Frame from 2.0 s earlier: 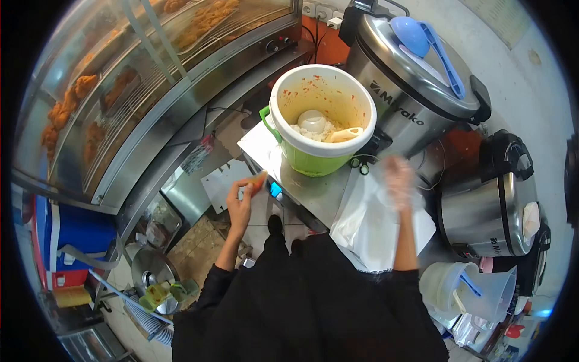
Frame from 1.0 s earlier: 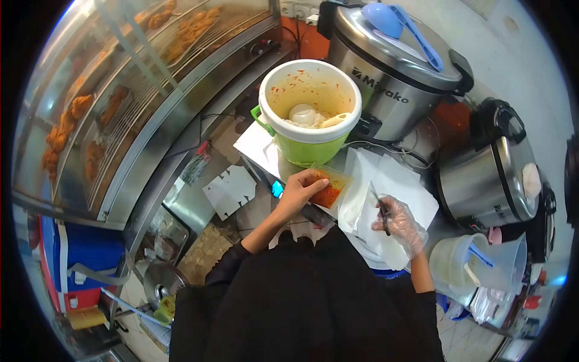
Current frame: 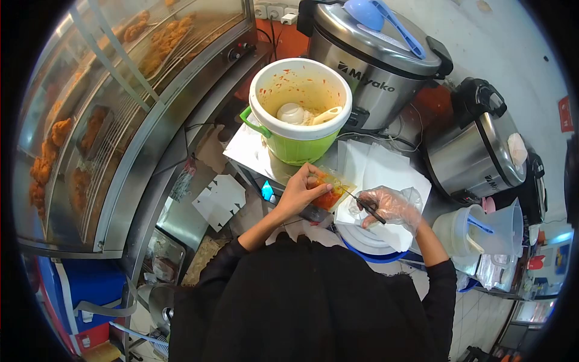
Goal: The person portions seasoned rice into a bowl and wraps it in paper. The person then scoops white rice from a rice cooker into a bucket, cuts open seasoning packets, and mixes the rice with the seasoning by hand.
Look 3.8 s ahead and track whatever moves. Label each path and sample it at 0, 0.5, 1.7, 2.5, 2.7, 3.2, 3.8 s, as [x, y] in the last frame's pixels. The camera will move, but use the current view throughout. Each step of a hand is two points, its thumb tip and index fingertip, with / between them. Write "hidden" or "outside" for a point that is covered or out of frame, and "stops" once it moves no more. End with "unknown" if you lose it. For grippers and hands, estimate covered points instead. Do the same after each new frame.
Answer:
orange seasoning packet: [330, 192] [338, 199] [349, 184] [345, 199] [346, 198] [354, 192] [362, 189]
black and green scissors: [365, 205] [371, 211] [399, 164] stops
left hand: [329, 186]/[321, 177] [337, 190]/[329, 178] [346, 199]/[339, 190] [336, 205]/[331, 203] [336, 205]/[330, 202] [341, 201]/[335, 197] [362, 210]/[349, 205]
right hand: [360, 228]/[370, 212] [367, 234]/[372, 217] [354, 188]/[353, 192] [353, 203]/[356, 202] [354, 201]/[357, 201] [363, 208]/[360, 205] [369, 200]/[364, 200]

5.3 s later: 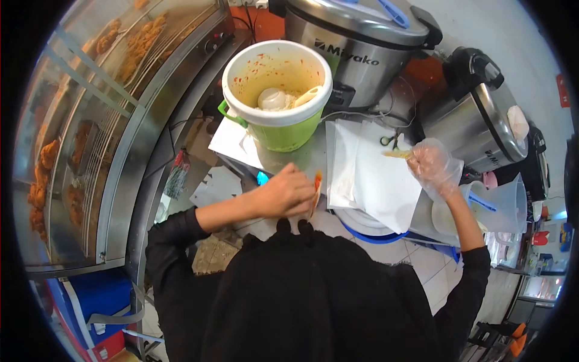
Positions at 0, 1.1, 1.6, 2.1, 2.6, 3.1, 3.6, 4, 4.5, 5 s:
orange seasoning packet: [317, 192] [345, 113] [330, 91] [300, 132] [301, 130] [291, 131] [295, 130] [294, 129] [292, 127] [291, 124]
left hand: [309, 203]/[302, 199] [334, 94]/[323, 97] [222, 46]/[220, 48] [252, 80]/[255, 72] [257, 87]/[257, 83] [249, 88]/[249, 87] [251, 86]/[251, 81] [253, 85]/[253, 81] [244, 87]/[243, 84] [244, 84]/[244, 81]
right hand: [410, 159]/[414, 162] [368, 123]/[350, 106] [309, 65]/[309, 63] [276, 86]/[280, 85] [268, 85]/[273, 85] [274, 95]/[276, 89] [278, 92]/[280, 87] [268, 94]/[273, 89] [268, 101]/[277, 100] [266, 98]/[272, 95]

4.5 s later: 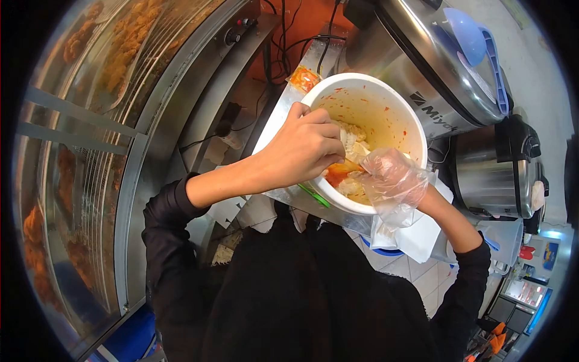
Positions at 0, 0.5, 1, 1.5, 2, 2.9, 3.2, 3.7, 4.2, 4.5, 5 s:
orange seasoning packet: [346, 168] [347, 167] [351, 166] [356, 164] [357, 161] [436, 187] stops
cream plastic rice paddle: [363, 154] [363, 154] [363, 154] [363, 154] [363, 154] [363, 154] [357, 155] [370, 157] [359, 134] [355, 140] [345, 141]
left hand: [336, 162]/[336, 157] [340, 161]/[340, 157] [343, 166]/[346, 161] [339, 157]/[341, 154] [344, 162]/[344, 155] [317, 129]/[305, 96] [319, 139]/[309, 94] [336, 126]/[351, 103] [371, 100]/[380, 93] [333, 104]/[344, 90] [340, 123]/[344, 124]
right hand: [360, 179]/[367, 174] [360, 177]/[364, 170] [361, 175]/[359, 165] [357, 170]/[360, 161] [364, 168]/[363, 159] [456, 182]/[457, 183] [393, 155]/[394, 144] [396, 162]/[394, 157] [389, 146]/[389, 142] [374, 144]/[373, 140] [375, 153]/[380, 149]

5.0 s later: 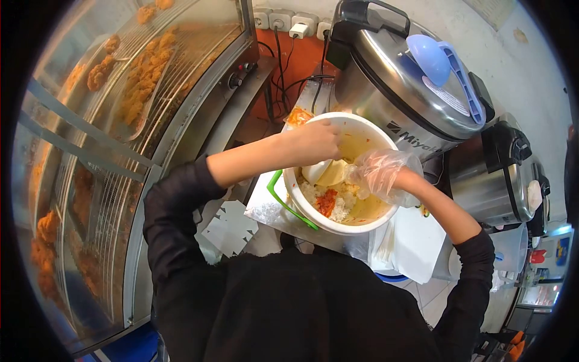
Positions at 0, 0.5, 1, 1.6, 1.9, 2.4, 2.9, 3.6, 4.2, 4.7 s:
cream plastic rice paddle: [337, 173] [349, 181] [399, 178] [329, 187] [332, 183] [325, 188] [344, 190] [328, 170] [320, 193] [322, 169]
small white bowl: [315, 170] [313, 173] [344, 134] [268, 194] [269, 194] [269, 197] [265, 190] stops
left hand: [324, 156]/[328, 157] [325, 161]/[323, 161] [316, 135]/[328, 132] [254, 209]/[259, 203] [257, 214]/[263, 208] [262, 213]/[260, 199] [304, 168]/[291, 136] stops
right hand: [359, 180]/[364, 177] [373, 187]/[375, 183] [429, 193]/[429, 182] [351, 180]/[353, 173] [348, 183]/[347, 181] [342, 183]/[346, 179] [362, 194]/[364, 193] [346, 177]/[352, 174] [344, 198]/[345, 196] [336, 175]/[344, 171]

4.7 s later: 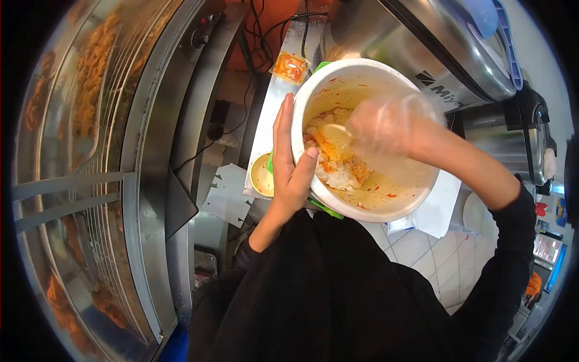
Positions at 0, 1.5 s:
cream plastic rice paddle: [337, 137] [345, 155]
right hand: [357, 143]/[366, 136] [360, 154]/[371, 155]

